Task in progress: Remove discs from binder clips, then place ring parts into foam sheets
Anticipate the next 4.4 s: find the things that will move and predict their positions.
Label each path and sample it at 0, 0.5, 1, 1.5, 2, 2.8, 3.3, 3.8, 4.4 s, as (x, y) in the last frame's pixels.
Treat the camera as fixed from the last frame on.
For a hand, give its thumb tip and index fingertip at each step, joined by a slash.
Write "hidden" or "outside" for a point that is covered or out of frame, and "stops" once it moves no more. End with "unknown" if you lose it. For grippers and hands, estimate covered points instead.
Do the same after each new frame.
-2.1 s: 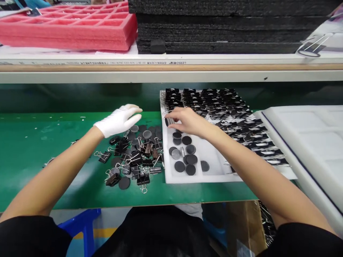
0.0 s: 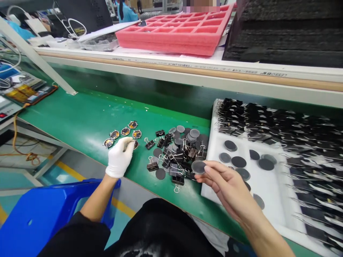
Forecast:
silver watch case: (134, 144) (195, 172) (205, 183) (204, 172) (218, 190) (229, 181) (227, 183) (228, 173) (222, 191)
dark round disc: (199, 166) (198, 170) (206, 181) (206, 170) (223, 194) (235, 180) (232, 180) (231, 170) (228, 192)
black binder clip: hidden hidden hidden (172, 147) (214, 175) (218, 182) (217, 183) (227, 181) (224, 203)
black binder clip: (150, 144) (150, 144) hidden hidden hidden hidden hidden (157, 137) (205, 179)
left hand: (133, 142)/(131, 138) (192, 167)/(200, 156) (171, 155)/(169, 142) (165, 143)/(157, 157) (203, 189)/(181, 180) (200, 181)/(187, 178) (193, 172)/(179, 173) (159, 134)/(149, 142) (205, 188)/(184, 179)
right hand: (203, 166)/(198, 165) (201, 175)/(206, 165) (204, 183)/(202, 177) (207, 172)/(202, 166) (219, 192)/(220, 188) (233, 180)/(227, 174) (231, 181)/(227, 173) (229, 170)/(217, 172) (227, 193)/(215, 192)

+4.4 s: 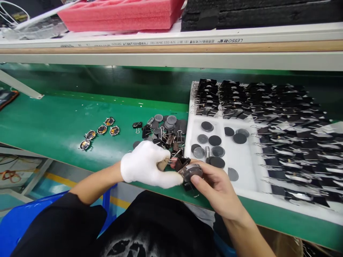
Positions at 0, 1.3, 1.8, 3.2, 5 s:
silver watch case: (191, 173) (202, 167) (214, 167) (247, 119) hidden
dark round disc: (193, 173) (203, 170) (215, 170) (246, 120) hidden
black binder clip: (189, 185) (215, 170) (228, 175) (255, 122) hidden
black binder clip: (181, 164) (192, 167) (208, 166) (244, 117) hidden
left hand: (175, 174)/(155, 168) (182, 174)/(166, 172) (215, 154)/(187, 176) (244, 119)/(243, 113) (120, 137)/(119, 128)
right hand: (190, 175)/(183, 176) (201, 171)/(197, 166) (209, 175)/(209, 165) (236, 152)/(228, 137) (213, 157)/(208, 159)

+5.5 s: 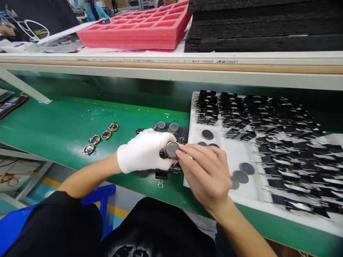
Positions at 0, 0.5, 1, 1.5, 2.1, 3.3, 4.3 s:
silver watch case: (168, 151) (183, 167) (205, 165) (199, 167) (201, 175) (232, 151) (204, 169)
dark round disc: (173, 150) (184, 167) (207, 166) (200, 167) (203, 177) (234, 152) (205, 171)
black binder clip: hidden hidden hidden (167, 133) (193, 164) (218, 154) (216, 171)
black binder clip: hidden hidden hidden hidden hidden (177, 140) (198, 155)
left hand: (170, 157)/(173, 143) (179, 173)/(182, 156) (172, 126)/(166, 125) (168, 125)/(159, 131) (189, 176)/(167, 161) (181, 133)/(171, 141) (181, 158)/(169, 156)
right hand: (186, 157)/(178, 155) (182, 167)/(183, 150) (206, 162)/(202, 154) (197, 164)/(193, 159) (198, 180)/(193, 174) (231, 146)/(225, 143) (200, 170)/(202, 165)

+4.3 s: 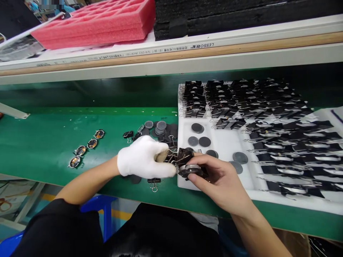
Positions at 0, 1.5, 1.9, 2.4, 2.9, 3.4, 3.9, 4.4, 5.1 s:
silver watch case: (191, 171) (141, 116) (140, 118) (138, 118) (137, 118) (137, 119) (149, 115) (222, 162) (232, 125)
dark round disc: (192, 173) (141, 116) (140, 117) (137, 118) (137, 118) (137, 118) (149, 114) (222, 163) (232, 127)
black binder clip: (203, 172) (146, 112) (145, 112) (142, 114) (142, 115) (141, 115) (156, 115) (235, 163) (242, 125)
black binder clip: (184, 156) (135, 123) (137, 123) (138, 123) (140, 123) (137, 122) (142, 115) (213, 160) (225, 125)
left hand: (167, 162)/(154, 161) (130, 101)/(128, 106) (129, 104)/(129, 109) (130, 105)/(128, 106) (134, 108)/(128, 106) (128, 106)/(129, 107) (137, 105)/(133, 121) (211, 155)/(196, 159) (227, 130)/(216, 124)
right hand: (187, 173)/(188, 167) (143, 120)/(139, 116) (142, 121)/(139, 117) (139, 122)/(135, 117) (137, 123)/(135, 119) (139, 125)/(133, 113) (142, 99)/(150, 117) (225, 167)/(216, 158) (238, 175)/(241, 168)

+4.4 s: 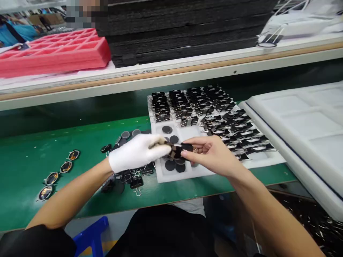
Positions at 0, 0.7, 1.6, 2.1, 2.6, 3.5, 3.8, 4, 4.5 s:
silver watch case: (180, 151) (190, 123) (191, 124) hidden hidden hidden hidden hidden hidden
silver watch case: (74, 155) (74, 155) (74, 155) (72, 158) (88, 146) (163, 150) (166, 155) (167, 155) (162, 161)
dark round disc: (180, 151) (190, 125) (191, 125) hidden hidden hidden hidden hidden hidden
dark round disc: hidden hidden hidden hidden (161, 152) (162, 148) (165, 154) (165, 154) (160, 161)
black binder clip: (187, 149) (196, 122) (197, 123) hidden hidden hidden hidden hidden hidden
black binder clip: (174, 151) (186, 124) (186, 124) hidden hidden hidden hidden hidden hidden
left hand: (170, 148)/(164, 154) (187, 128)/(180, 124) (183, 128)/(174, 122) (82, 151)/(80, 141) (91, 151)/(85, 145) (118, 130)/(117, 132) (117, 136)/(114, 138) (118, 149)/(105, 154) (111, 155)/(103, 159)
right hand: (180, 154)/(177, 149) (197, 159)/(197, 153) (197, 159)/(188, 151) unknown

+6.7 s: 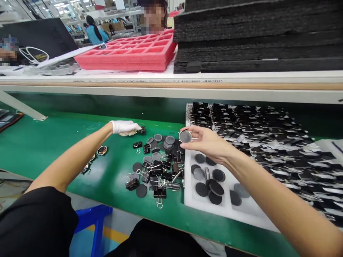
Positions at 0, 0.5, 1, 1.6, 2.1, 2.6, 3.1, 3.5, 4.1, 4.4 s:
silver watch case: (185, 136) (154, 129) (150, 132) (149, 131) (147, 133) (133, 130) (132, 130) (132, 134) (138, 134) (138, 134)
dark round disc: (185, 136) (154, 128) (150, 131) (149, 131) (140, 130) (132, 129) (132, 129) (132, 134) (137, 133) (138, 134)
black binder clip: (141, 131) (143, 133) (145, 135) (146, 135) (143, 135) (129, 131) (127, 131) (128, 135) (134, 135) (135, 135)
black binder clip: (137, 145) (137, 145) (137, 145) (137, 145) (136, 148) (138, 141) (141, 134) (147, 135) stops
left hand: (144, 127)/(132, 133) (142, 111)/(139, 116) (139, 121)/(139, 118) (140, 119)/(139, 120) (142, 120)/(141, 128) (122, 123)/(130, 134) (124, 122)/(125, 135) (128, 127)/(125, 138) (133, 128)/(130, 139) (134, 128)/(131, 140)
right hand: (178, 145)/(179, 134) (154, 134)/(152, 127) (149, 137)/(148, 130) (148, 137)/(147, 130) (136, 148)/(138, 152) unknown

